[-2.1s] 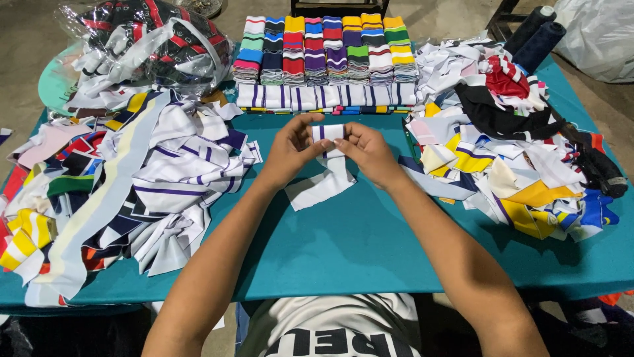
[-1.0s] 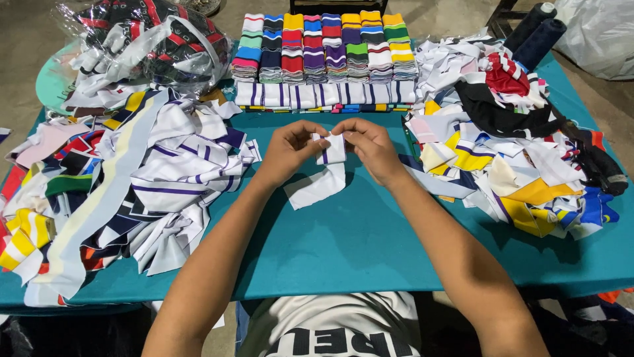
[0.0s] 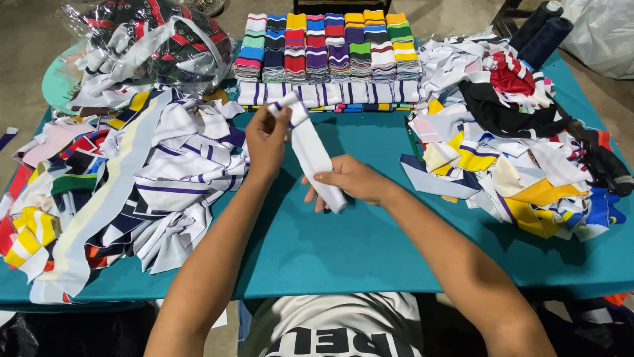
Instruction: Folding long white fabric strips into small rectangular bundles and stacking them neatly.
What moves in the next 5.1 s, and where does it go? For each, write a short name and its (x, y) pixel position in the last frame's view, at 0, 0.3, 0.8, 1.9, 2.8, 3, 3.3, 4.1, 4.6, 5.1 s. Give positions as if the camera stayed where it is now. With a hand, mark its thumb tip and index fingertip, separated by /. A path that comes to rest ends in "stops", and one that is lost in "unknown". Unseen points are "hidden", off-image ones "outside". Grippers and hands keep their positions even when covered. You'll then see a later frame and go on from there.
white fabric strip with purple stripes: (308, 147) (301, 134) (328, 144) (327, 146) (327, 147) (326, 148) (327, 150) (331, 154) (329, 147) (333, 139)
left hand: (285, 110)/(289, 110) (272, 103)/(276, 102) (336, 140)/(333, 128) (327, 134)/(326, 123) (327, 137)/(324, 140) (327, 136)/(322, 138) (325, 134)/(326, 139) (318, 139)/(331, 133) (329, 140)/(331, 131) (332, 139)/(324, 117)
right hand: (313, 178)/(309, 193) (323, 174)/(329, 184) (333, 133)/(332, 139) (339, 138)/(331, 120) (335, 135)/(332, 141) (329, 140)/(326, 144) (334, 138)/(331, 136) (352, 138)/(337, 133) (334, 138)/(330, 114) (341, 133)/(333, 134)

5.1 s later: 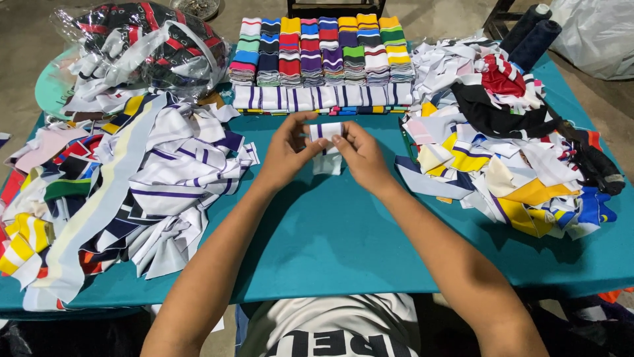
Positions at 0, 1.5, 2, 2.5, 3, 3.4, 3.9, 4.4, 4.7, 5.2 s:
white fabric strip with purple stripes: (327, 142) (324, 143) (244, 82) (248, 95) (253, 96) (256, 98) (250, 97) (244, 95) stops
white fabric strip with purple stripes: hidden hidden hidden hidden hidden hidden hidden hidden (205, 156) (222, 142)
left hand: (326, 141)/(318, 120) (319, 143)/(316, 136) (234, 73)/(237, 78) (241, 87)/(236, 84) (247, 86)/(244, 77) (254, 96)/(256, 92) (252, 94)/(254, 85) (244, 101)/(243, 92) (210, 160)/(207, 145) (308, 140)/(312, 135)
right hand: (335, 135)/(327, 137) (328, 143)/(326, 141) (330, 148)/(329, 140) (332, 152)/(330, 141) (331, 152)/(329, 140) (331, 153)/(328, 142) (330, 153)/(327, 143) (328, 155)/(326, 144) (327, 154)/(326, 144) (316, 157)/(317, 132)

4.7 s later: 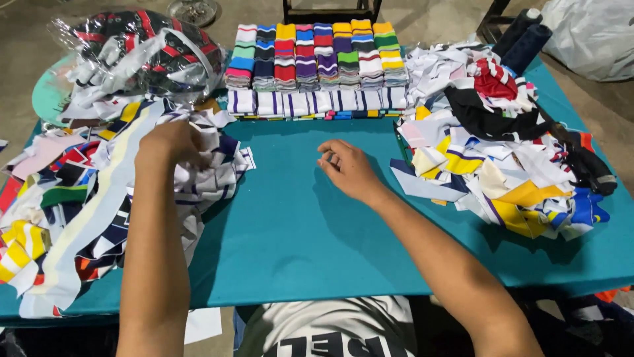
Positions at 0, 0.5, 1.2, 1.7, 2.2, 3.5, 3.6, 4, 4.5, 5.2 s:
white fabric strip with purple stripes: (201, 164) (217, 150) (230, 164) (332, 133) (324, 136) (323, 144) (320, 138) (300, 164) (332, 157) (318, 200)
left hand: (206, 167)/(203, 153) (304, 147)/(307, 142) (317, 150)/(314, 166) (287, 150)/(285, 153) (268, 136)/(269, 148) (311, 159)/(311, 160) (299, 146)/(302, 147) (298, 141)/(295, 137) (324, 184)/(325, 182) (322, 157)/(320, 136)
right hand: (323, 160)/(322, 150) (312, 164)/(312, 139) (323, 155)/(320, 151) (413, 112)/(403, 119) (411, 104)/(408, 110) (339, 132)/(328, 138) (338, 136)/(329, 141) (318, 157)/(316, 138) (341, 131)/(335, 130) (351, 123)/(345, 115)

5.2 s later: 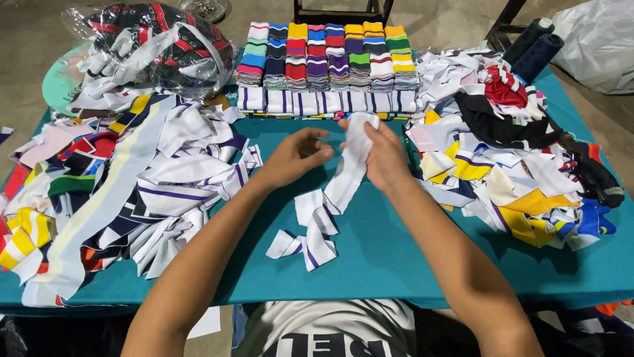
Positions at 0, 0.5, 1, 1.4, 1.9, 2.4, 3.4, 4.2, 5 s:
white fabric strip with purple stripes: (327, 198) (319, 200) (317, 198) (316, 191) (314, 190) (313, 198) (313, 202) stops
left hand: (334, 155)/(331, 135) (305, 133)/(316, 131) (307, 129)/(314, 132) (292, 119)/(306, 124) (288, 123)/(299, 124) (311, 130)/(319, 131) (322, 144)/(334, 138) (324, 142)/(323, 155) (327, 141)/(327, 153)
right hand: (363, 123)/(357, 115) (335, 162)/(322, 171) (329, 166)/(326, 146) (334, 168)/(330, 166) (329, 168)/(323, 166) (328, 157)/(326, 158) (341, 138)/(333, 139) (337, 146)/(328, 153) (336, 146)/(330, 155)

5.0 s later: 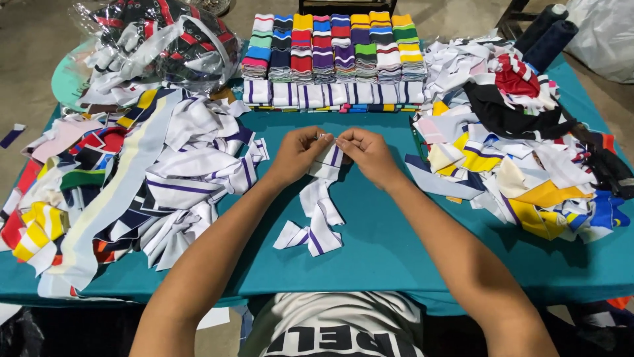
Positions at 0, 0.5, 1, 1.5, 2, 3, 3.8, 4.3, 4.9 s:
left hand: (332, 133)/(331, 145) (332, 136)/(332, 141) (337, 138)/(334, 141) (331, 140)/(328, 141) (321, 136)/(328, 130) (335, 137)/(332, 114) (325, 135)/(334, 134) (335, 142)/(337, 128) (334, 134)/(334, 128)
right hand: (341, 138)/(334, 147) (338, 140)/(333, 144) (338, 141)/(337, 139) (333, 140)/(332, 136) (341, 139)/(333, 135) (341, 131)/(335, 133) (347, 136)/(339, 132) (348, 127)/(339, 119) (339, 133)/(335, 134)

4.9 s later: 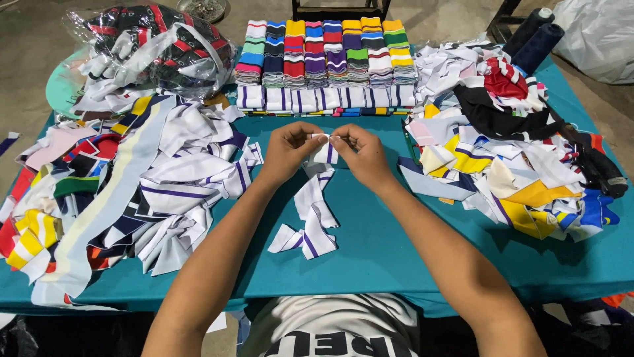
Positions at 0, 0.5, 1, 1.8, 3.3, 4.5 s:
left hand: (327, 138)/(327, 132) (324, 134)/(324, 134) (324, 144)/(320, 145) (315, 137)/(325, 144) (330, 146)/(329, 141) (323, 138)/(318, 116)

